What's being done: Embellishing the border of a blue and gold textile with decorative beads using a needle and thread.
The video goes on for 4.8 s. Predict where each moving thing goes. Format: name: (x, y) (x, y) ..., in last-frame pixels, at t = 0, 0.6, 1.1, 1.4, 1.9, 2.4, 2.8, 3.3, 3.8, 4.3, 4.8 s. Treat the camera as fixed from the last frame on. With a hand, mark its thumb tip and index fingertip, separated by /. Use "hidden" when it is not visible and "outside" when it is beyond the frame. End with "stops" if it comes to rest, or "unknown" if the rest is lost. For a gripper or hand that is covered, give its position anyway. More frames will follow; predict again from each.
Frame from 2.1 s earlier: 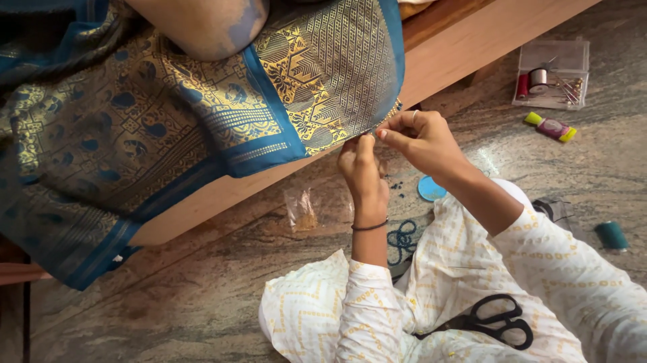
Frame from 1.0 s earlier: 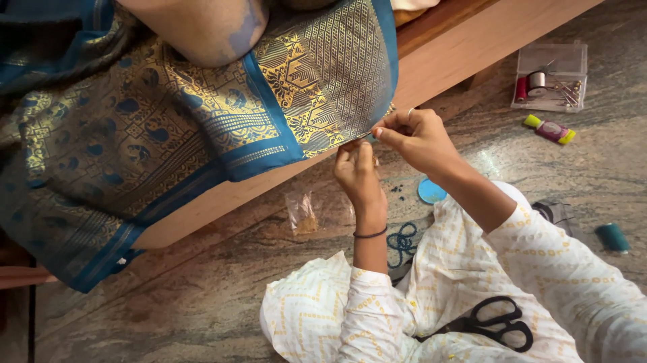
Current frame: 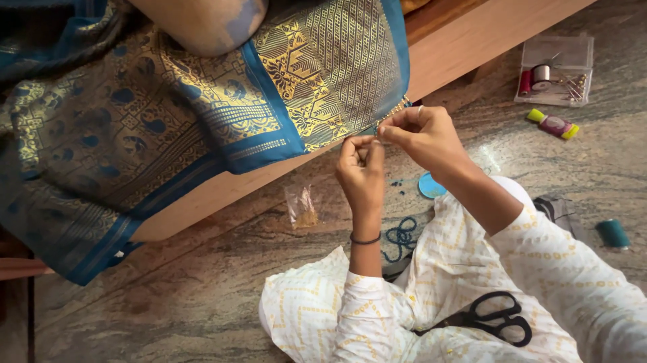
needle with blue thread and beads: (376, 136) (378, 136) (380, 135) (378, 137) (381, 139) (381, 141) (380, 144) (380, 144) (379, 143) (388, 147) (383, 142)
left hand: (376, 140)/(376, 143) (376, 140)/(376, 139) (374, 131)/(377, 128) (371, 133)/(374, 135) (377, 132)/(373, 129) (375, 133)/(378, 135) (369, 133)/(372, 129) (367, 131)/(374, 128) (364, 130)/(367, 136) (383, 148)/(388, 143) (384, 150)/(389, 146)
right hand: (385, 128)/(383, 128) (386, 126)/(383, 129) (384, 135)/(385, 140) (386, 137)/(386, 140) (386, 141)/(384, 139) (385, 143)/(384, 145) (386, 154)/(387, 158) (387, 152)/(386, 157) (386, 154)/(386, 158) (399, 157)/(391, 152) (387, 132)/(387, 130)

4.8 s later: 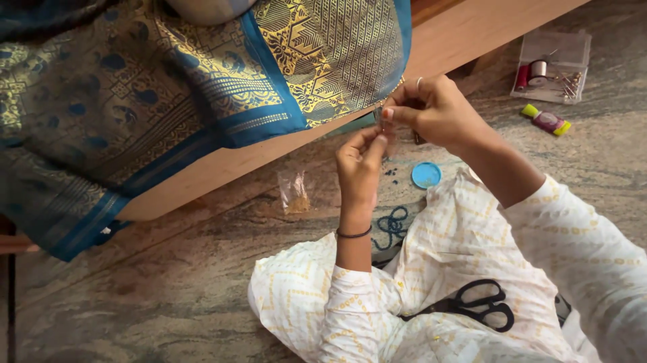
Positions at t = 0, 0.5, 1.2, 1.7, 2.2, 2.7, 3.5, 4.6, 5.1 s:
needle with blue thread and beads: (384, 125) (380, 126) (377, 124) (381, 119) (381, 118) (371, 136) (380, 137) stops
left hand: (384, 134)/(390, 130) (371, 138)/(374, 137) (373, 127)/(378, 128) (370, 130)/(376, 127) (371, 132)/(376, 127) (365, 153)/(359, 146) (379, 154)/(375, 149) (384, 154)/(381, 150) (384, 154)/(383, 154)
right hand: (388, 114)/(389, 114) (384, 116)/(387, 116) (383, 120)/(383, 121) (390, 108)/(392, 110) (389, 104)/(390, 105) (377, 126)/(377, 126) (389, 138)/(381, 139) (393, 139)/(388, 144) (387, 135)/(382, 141)

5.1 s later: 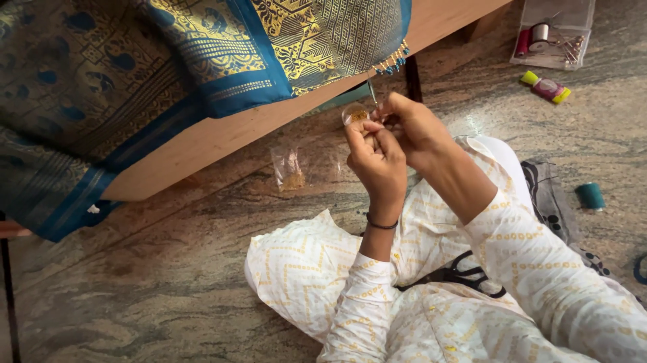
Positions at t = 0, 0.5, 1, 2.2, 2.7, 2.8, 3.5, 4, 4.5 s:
needle with blue thread and beads: (375, 108) (372, 107) (367, 109) (368, 109) (368, 110) (370, 111) (377, 93) (380, 95) (380, 104)
left hand: (379, 127)/(378, 127) (375, 129)/(371, 129) (356, 130)/(358, 133) (365, 123)/(367, 122) (366, 125)/(369, 125) (367, 126)/(369, 125) (373, 109)/(376, 119) (373, 108)/(377, 109) (374, 106)/(378, 110)
right hand: (382, 108)/(377, 114) (389, 94)/(378, 101) (379, 94)/(371, 94) (373, 111)/(370, 113) (374, 105)/(371, 107) (371, 108)/(371, 111) (382, 77)/(382, 85) (384, 81)/(384, 90) (384, 90)/(387, 92)

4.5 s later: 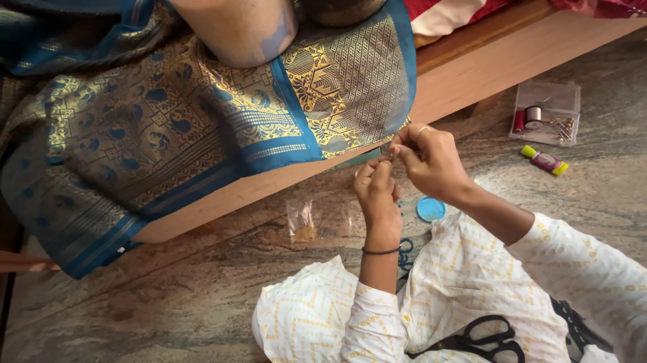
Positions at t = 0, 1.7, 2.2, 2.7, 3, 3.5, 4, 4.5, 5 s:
needle with blue thread and beads: (391, 157) (459, 151) (440, 152) (431, 152) (441, 168) (405, 166) (407, 190) (388, 193) (388, 194)
left hand: (386, 159)/(390, 162) (367, 189)/(375, 186) (359, 192)/(364, 194) (364, 186)/(367, 187) (361, 189)/(364, 191) (384, 184)/(382, 178) (404, 190)/(409, 187) (387, 203)/(384, 194) (388, 207)/(385, 197)
right hand: (396, 146)/(399, 148) (530, 146)/(531, 147) unknown

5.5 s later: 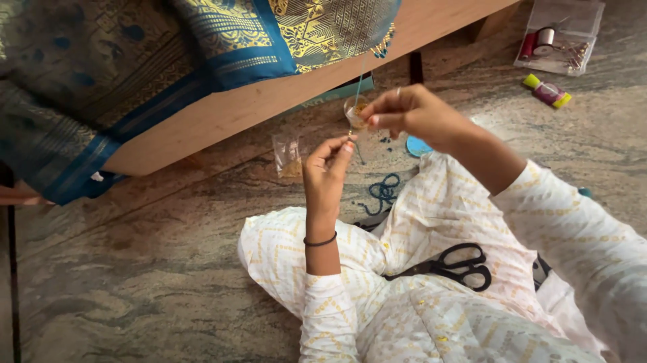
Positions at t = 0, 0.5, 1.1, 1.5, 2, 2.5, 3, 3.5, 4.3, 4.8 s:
needle with blue thread and beads: (354, 129) (372, 122) (428, 65) (448, 69) (424, 44) (384, 65) (410, 70) (430, 90) (384, 6) (398, 23)
left hand: (348, 146)/(352, 141) (315, 183)/(324, 191) (282, 140)/(300, 139) (364, 87)/(383, 92) (342, 107)/(350, 105) (311, 115)/(315, 110) (360, 131)/(362, 128) (337, 122)/(336, 102) (381, 97)/(378, 88) (375, 78)/(377, 67)
right hand: (373, 122)/(365, 120) (405, 122)/(403, 124) (501, 22)/(501, 28) (552, 29)/(556, 40) outside outside (483, 67)/(489, 65) (512, 121)/(485, 117) outside/(398, 13) (423, 7)/(408, 17)

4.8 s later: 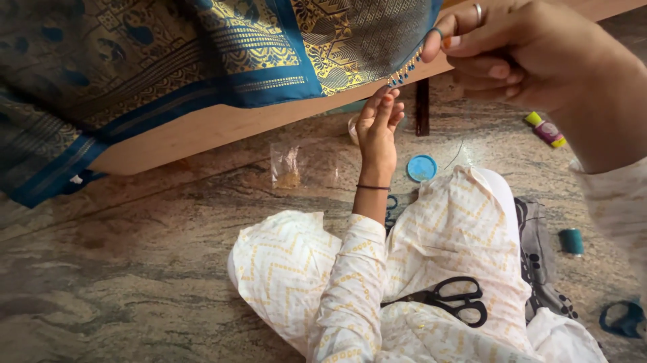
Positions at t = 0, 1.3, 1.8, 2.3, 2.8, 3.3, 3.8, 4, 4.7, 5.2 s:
needle with blue thread and beads: (420, 50) (439, 60) (421, 91) (384, 136) (384, 132) (395, 180) (411, 212) (410, 210) (407, 148) (406, 142)
left hand: (386, 98)/(388, 87) (403, 102)/(401, 105) (380, 150)/(386, 146) (379, 158)/(388, 158) (331, 125)/(346, 127) (359, 148)/(366, 156) (404, 165)/(410, 162) (406, 161)/(411, 159) (399, 162)/(403, 165) (394, 163)/(399, 166)

